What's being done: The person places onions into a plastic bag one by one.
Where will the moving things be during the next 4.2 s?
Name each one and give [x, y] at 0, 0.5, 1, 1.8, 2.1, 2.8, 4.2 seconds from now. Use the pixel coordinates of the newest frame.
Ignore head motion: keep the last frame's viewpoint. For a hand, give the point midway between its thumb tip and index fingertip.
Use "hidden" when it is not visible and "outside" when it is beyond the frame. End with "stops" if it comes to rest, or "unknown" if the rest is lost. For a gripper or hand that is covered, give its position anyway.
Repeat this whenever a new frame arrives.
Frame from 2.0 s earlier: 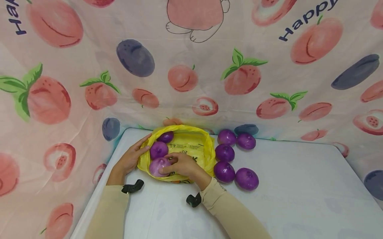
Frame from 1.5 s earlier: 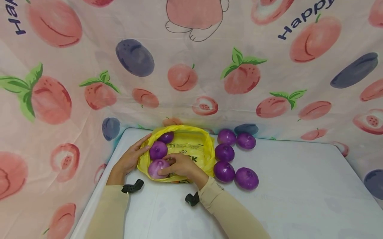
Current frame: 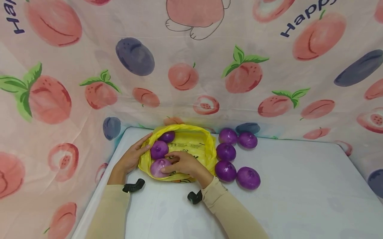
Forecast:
right hand: [164, 162] [169, 157] [184, 151] [221, 152] [233, 156] [246, 166] [247, 172]

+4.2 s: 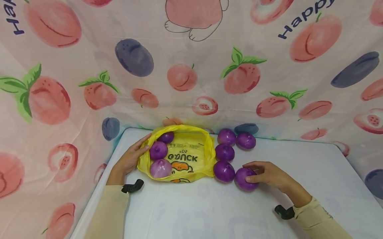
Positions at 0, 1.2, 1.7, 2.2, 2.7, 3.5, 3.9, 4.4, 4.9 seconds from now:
purple onion: [247, 179] [241, 171] [228, 170] [216, 167] [201, 158] [186, 149] [183, 146] [181, 143] [179, 143]
right hand: [245, 172] [240, 165] [228, 163] [216, 161] [200, 152] [185, 142] [183, 139] [180, 136] [179, 136]

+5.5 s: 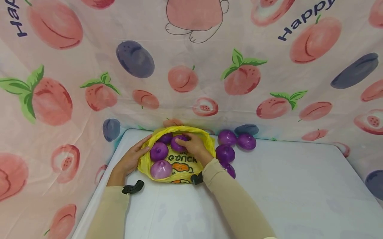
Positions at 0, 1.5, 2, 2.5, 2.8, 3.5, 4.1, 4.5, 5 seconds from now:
right hand: [180, 136] [181, 136] [185, 136] [195, 129] [204, 125] [231, 121] [244, 124] [248, 129] [249, 134]

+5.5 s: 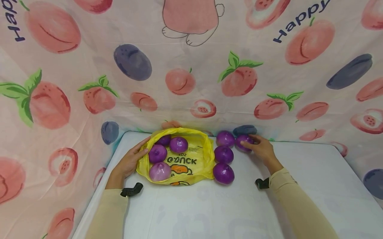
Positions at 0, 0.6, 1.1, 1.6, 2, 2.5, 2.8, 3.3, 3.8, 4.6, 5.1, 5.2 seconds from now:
purple onion: [244, 143] [244, 144] [245, 144] [241, 142] [235, 140] [221, 140] [212, 141] [198, 145] [188, 148] [179, 153] stops
right hand: [246, 139] [246, 139] [246, 139] [242, 137] [235, 136] [222, 135] [212, 137] [199, 140] [188, 144] [178, 148] stops

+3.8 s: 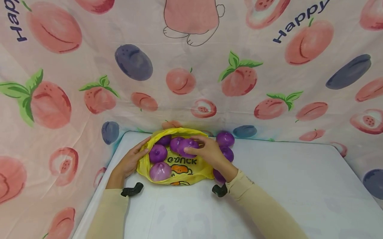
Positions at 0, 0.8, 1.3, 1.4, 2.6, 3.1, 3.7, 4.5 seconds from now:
purple onion: [189, 148] [179, 153] [177, 154] stops
right hand: [188, 143] [178, 148] [176, 148] [176, 148] [176, 150] [176, 150] [177, 148] [187, 139]

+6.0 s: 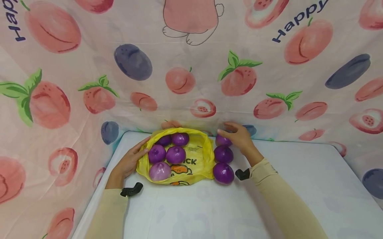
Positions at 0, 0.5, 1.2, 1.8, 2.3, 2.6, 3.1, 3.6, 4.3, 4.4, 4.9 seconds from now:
purple onion: [224, 139] [225, 138] [225, 138] [225, 138] [225, 138] [223, 137] [223, 136] [219, 136] [213, 137] [212, 138] [204, 143]
right hand: [222, 127] [226, 130] [227, 134] [227, 135] [227, 134] [226, 133] [225, 132] [221, 131] [215, 133] [214, 134] [204, 139]

